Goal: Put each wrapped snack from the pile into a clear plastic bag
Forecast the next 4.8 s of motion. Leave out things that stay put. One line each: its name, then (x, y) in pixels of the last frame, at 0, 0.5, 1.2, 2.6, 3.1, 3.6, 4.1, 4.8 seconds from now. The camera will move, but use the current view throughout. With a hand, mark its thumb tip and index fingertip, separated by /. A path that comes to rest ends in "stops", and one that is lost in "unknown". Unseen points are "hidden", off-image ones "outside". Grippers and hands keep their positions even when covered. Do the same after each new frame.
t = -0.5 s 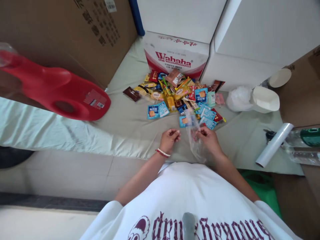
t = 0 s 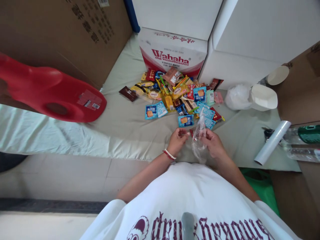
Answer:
clear plastic bag: (199, 139) (207, 140) (213, 135) (206, 131) (206, 132) (203, 135) (205, 129) (205, 130)
left hand: (194, 132)/(188, 132) (196, 138)/(194, 135) (200, 140)/(196, 140) (199, 150)/(194, 145) (199, 151)/(194, 147) (193, 144)/(192, 148) (197, 144)/(195, 144) (204, 149)/(199, 148)
right hand: (198, 138)/(200, 137) (210, 138)/(208, 132) (218, 133)/(218, 129) (200, 142)/(206, 148) (203, 137)/(206, 144) (204, 135)/(204, 141) (197, 147)/(196, 150) (202, 146)/(201, 147)

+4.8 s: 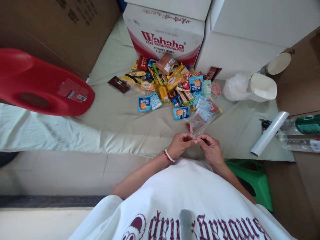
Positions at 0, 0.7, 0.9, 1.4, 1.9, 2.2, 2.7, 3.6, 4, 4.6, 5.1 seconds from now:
clear plastic bag: (201, 122) (200, 122) (197, 124) (184, 132) (181, 135) (186, 134) (174, 144) (171, 141) (182, 139) (180, 137) (178, 138)
left hand: (199, 141)/(195, 141) (190, 136)/(187, 137) (190, 131)/(184, 132) (169, 132)/(166, 138) (170, 127)/(166, 121) (175, 130)/(176, 133) (145, 136)/(143, 136) (136, 122)/(137, 124) (166, 135)/(165, 123) (163, 141)/(167, 131) (163, 142)/(166, 132)
right hand: (198, 139)/(197, 140) (198, 133)/(197, 135) (198, 138)/(197, 139) (196, 130)/(195, 131) (197, 148)/(196, 149) (204, 144)/(208, 131) (195, 132)/(196, 134) (190, 119)/(190, 121) (206, 125)/(204, 124) (201, 115)/(205, 116) (202, 109)/(206, 100)

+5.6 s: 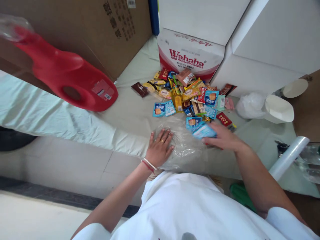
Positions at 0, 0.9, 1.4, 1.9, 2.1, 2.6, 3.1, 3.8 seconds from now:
clear plastic bag: (184, 147) (177, 148) (179, 141) (177, 138) (175, 138) (165, 139) (178, 138) (167, 138)
bunch of light blue snack packets: (204, 132) (172, 139) (172, 139) (172, 139) (172, 139) (165, 136) (175, 137) (165, 138)
left hand: (172, 146)/(173, 134) (154, 161)/(159, 160) (161, 159)/(168, 150) (159, 131)/(155, 129) (160, 129)/(152, 119) (152, 134)/(151, 135) (176, 142)/(179, 138) (163, 136)/(159, 134)
right hand: (202, 139)/(202, 132) (201, 165)/(198, 167) (197, 136)/(200, 139) (189, 123)/(188, 118) (176, 123)/(175, 117) (176, 146)/(167, 143) (191, 136)/(192, 132) (174, 134)/(168, 133)

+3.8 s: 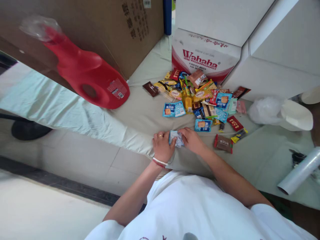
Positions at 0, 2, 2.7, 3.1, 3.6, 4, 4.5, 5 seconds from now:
clear plastic bag: (176, 139) (287, 107) stops
bunch of light blue snack packets: (176, 139) (287, 107) stops
clear plastic bag: hidden hidden hidden (211, 149) (204, 149) (193, 138) (207, 141) (207, 140)
left hand: (172, 137)/(168, 134) (174, 149)/(178, 147) (175, 149)/(177, 148) (204, 146)/(205, 140) (200, 148)/(195, 145) (195, 137)/(192, 143) (195, 142)/(188, 148) (196, 140)/(193, 142)

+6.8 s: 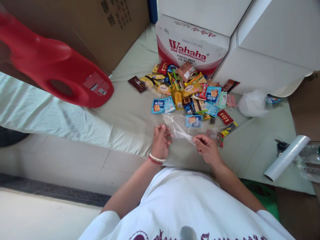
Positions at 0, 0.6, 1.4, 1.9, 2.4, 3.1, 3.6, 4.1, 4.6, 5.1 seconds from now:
clear plastic bag: (180, 130) (194, 124) (188, 127) (189, 137) (179, 144) (186, 145) (184, 143) (183, 141) (180, 145) (183, 144)
blue cracker packet: (194, 121) (194, 121) (194, 121) (194, 121) (194, 121) (194, 121) (193, 122) (168, 96) (150, 106) (156, 102)
pair of blue snack packets: (163, 105) (163, 105) (163, 105) (163, 105) (163, 105) (163, 105) (163, 105) (163, 105) (148, 111) (156, 103)
right hand: (193, 139)/(192, 142) (194, 139)/(192, 139) (193, 139)/(192, 140) (207, 133)/(207, 134) (208, 134)/(209, 136) (217, 135)/(217, 135) (196, 125)/(193, 116) (170, 97)/(173, 97) (149, 108)/(156, 100) (161, 103)/(158, 101)

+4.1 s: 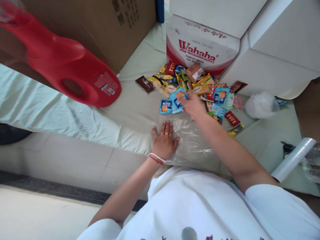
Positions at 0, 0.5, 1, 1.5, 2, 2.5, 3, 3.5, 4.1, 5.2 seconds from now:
clear plastic bag: (191, 142) (189, 146) (192, 145) (195, 148) (195, 152) (189, 148) (189, 139) (188, 137) (177, 133) (194, 140)
blue cracker packet: (178, 97) (158, 107) (166, 102) (194, 123) (183, 140) (191, 138) stops
pair of blue snack packets: (170, 107) (157, 111) (165, 104) (190, 122) (182, 140) (187, 138) stops
left hand: (178, 138)/(173, 125) (177, 139)/(175, 127) (177, 140)/(173, 126) (180, 145)/(179, 132) (179, 143)/(179, 130) (168, 163)/(175, 149) (169, 130)/(167, 132) (178, 138)/(184, 133) (187, 141)/(189, 137) (192, 147)/(193, 136)
right hand: (180, 97)/(182, 98) (157, 108)/(165, 100) (171, 104)/(168, 101) (193, 126)/(192, 121) (187, 141)/(177, 131) (210, 171)/(205, 167) (216, 143)/(214, 146) (200, 125)/(195, 121) (192, 137)/(189, 137) (209, 144)/(209, 140)

